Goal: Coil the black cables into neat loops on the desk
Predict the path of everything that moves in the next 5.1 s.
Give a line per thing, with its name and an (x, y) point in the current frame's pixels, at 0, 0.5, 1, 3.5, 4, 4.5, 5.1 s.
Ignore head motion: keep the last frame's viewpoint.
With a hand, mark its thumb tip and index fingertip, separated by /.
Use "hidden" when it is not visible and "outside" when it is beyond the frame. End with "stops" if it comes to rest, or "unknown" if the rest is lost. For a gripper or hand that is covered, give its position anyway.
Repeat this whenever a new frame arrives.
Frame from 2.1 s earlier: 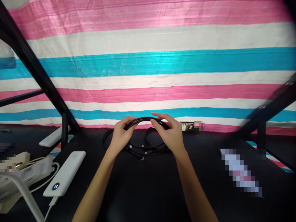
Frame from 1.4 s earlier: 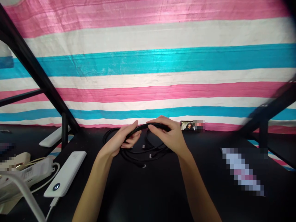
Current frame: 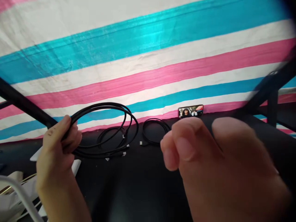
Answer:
black cable with silver plugs: hidden hidden (112, 131) (133, 127) (127, 135) (126, 137) (125, 139)

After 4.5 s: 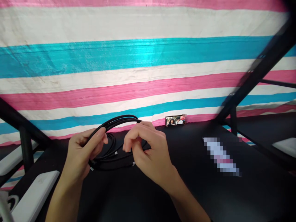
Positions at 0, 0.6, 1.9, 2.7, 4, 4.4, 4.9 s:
black cable with silver plugs: (117, 142) (116, 144) (123, 150) (121, 151) (131, 117) (136, 121) (144, 137)
left hand: (105, 127)/(105, 142) (104, 130)/(91, 153) (118, 134)/(113, 150) (109, 125)/(100, 146) (136, 132)/(141, 144) (134, 133)/(134, 148) (143, 142)/(145, 152)
right hand: (138, 139)/(128, 153) (119, 127)/(121, 122) (120, 128)/(120, 133) (121, 131)/(124, 133) (155, 106)/(162, 124) (147, 114)/(146, 111) (152, 134)/(155, 136)

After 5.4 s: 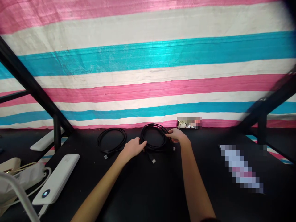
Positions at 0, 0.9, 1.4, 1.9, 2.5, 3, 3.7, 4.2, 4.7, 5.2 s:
black cable with silver plugs: (112, 141) (112, 141) (112, 141) (113, 140) (111, 129) (119, 126) (119, 124) (125, 132) (131, 130) (124, 129)
left hand: (147, 141)/(142, 142) (148, 149)/(151, 144) (121, 117)/(119, 120) (104, 133)/(99, 131) (109, 121)/(107, 118) (104, 119)/(101, 114) (107, 128)/(100, 126) (96, 115)/(103, 126) (110, 112)/(107, 129) (102, 115)/(97, 133)
right hand: (164, 134)/(168, 134) (163, 134)/(165, 131) (173, 116)/(172, 114) (170, 116)/(170, 115) (165, 118)/(163, 118) (141, 123)/(139, 119) (140, 127)/(143, 117) (147, 117)/(147, 122) (151, 114)/(153, 124) (146, 117)/(147, 125)

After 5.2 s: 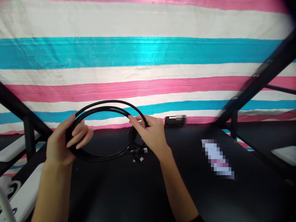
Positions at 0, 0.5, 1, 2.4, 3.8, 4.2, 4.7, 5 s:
black cable with silver plugs: (106, 131) (113, 130) (113, 132) (112, 134) (129, 116) (122, 150) (109, 143) (102, 145)
left hand: (77, 117)/(72, 137) (89, 118)/(82, 140) (91, 117)/(94, 133) (90, 115)/(87, 131) (38, 107)/(49, 112) (43, 113)/(49, 108) (43, 119)/(51, 114) (24, 110)/(32, 115)
right hand: (130, 117)/(132, 125) (132, 116)/(137, 126) (131, 117)/(133, 122) (133, 117)/(131, 122) (254, 111)/(232, 120) (218, 112)/(208, 119) (119, 148)/(117, 144) (136, 140)/(152, 140)

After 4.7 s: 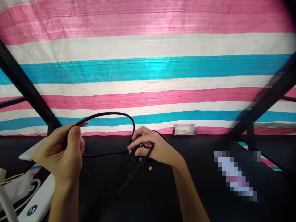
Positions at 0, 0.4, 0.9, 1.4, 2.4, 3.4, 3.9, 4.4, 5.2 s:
black cable with silver plugs: (125, 148) (119, 150) (129, 138) (126, 138) (143, 165) (120, 146) (119, 146) (128, 134) (138, 146)
left hand: (79, 125)/(84, 121) (62, 117)/(66, 121) (51, 117)/(53, 121) (50, 116)/(55, 119) (78, 122)/(84, 124) (57, 120)/(75, 120) (46, 119)/(64, 120) (44, 121)/(54, 127) (136, 137)/(136, 133)
right hand: (133, 154)/(131, 150) (149, 147)/(164, 148) (180, 125)/(183, 129) (175, 120)/(167, 113) (244, 134)/(243, 138) (150, 165)/(143, 156) (155, 176)/(143, 162) (163, 127)/(167, 134) (142, 129)/(146, 123)

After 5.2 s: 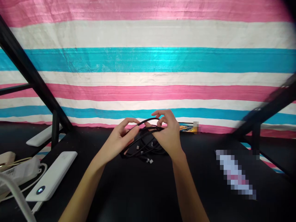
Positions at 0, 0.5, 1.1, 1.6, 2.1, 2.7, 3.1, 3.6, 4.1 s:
black cable with silver plugs: (142, 138) (135, 134) (153, 121) (147, 132) (148, 132) (146, 136) (149, 140) (151, 121) (156, 126)
left hand: (142, 129)/(141, 126) (122, 120)/(121, 121) (133, 118)/(137, 134) (126, 119)/(127, 132) (127, 117)/(133, 131) (127, 118)/(128, 137) (132, 121)/(130, 139) (138, 121)/(129, 136) (148, 131)/(145, 132)
right hand: (147, 122)/(151, 116) (148, 123)/(154, 131) (169, 109)/(174, 121) (172, 111)/(160, 110) (164, 114)/(158, 107) (150, 121)/(147, 116) (157, 119)/(158, 122) (177, 105)/(179, 122) (167, 113)/(172, 119)

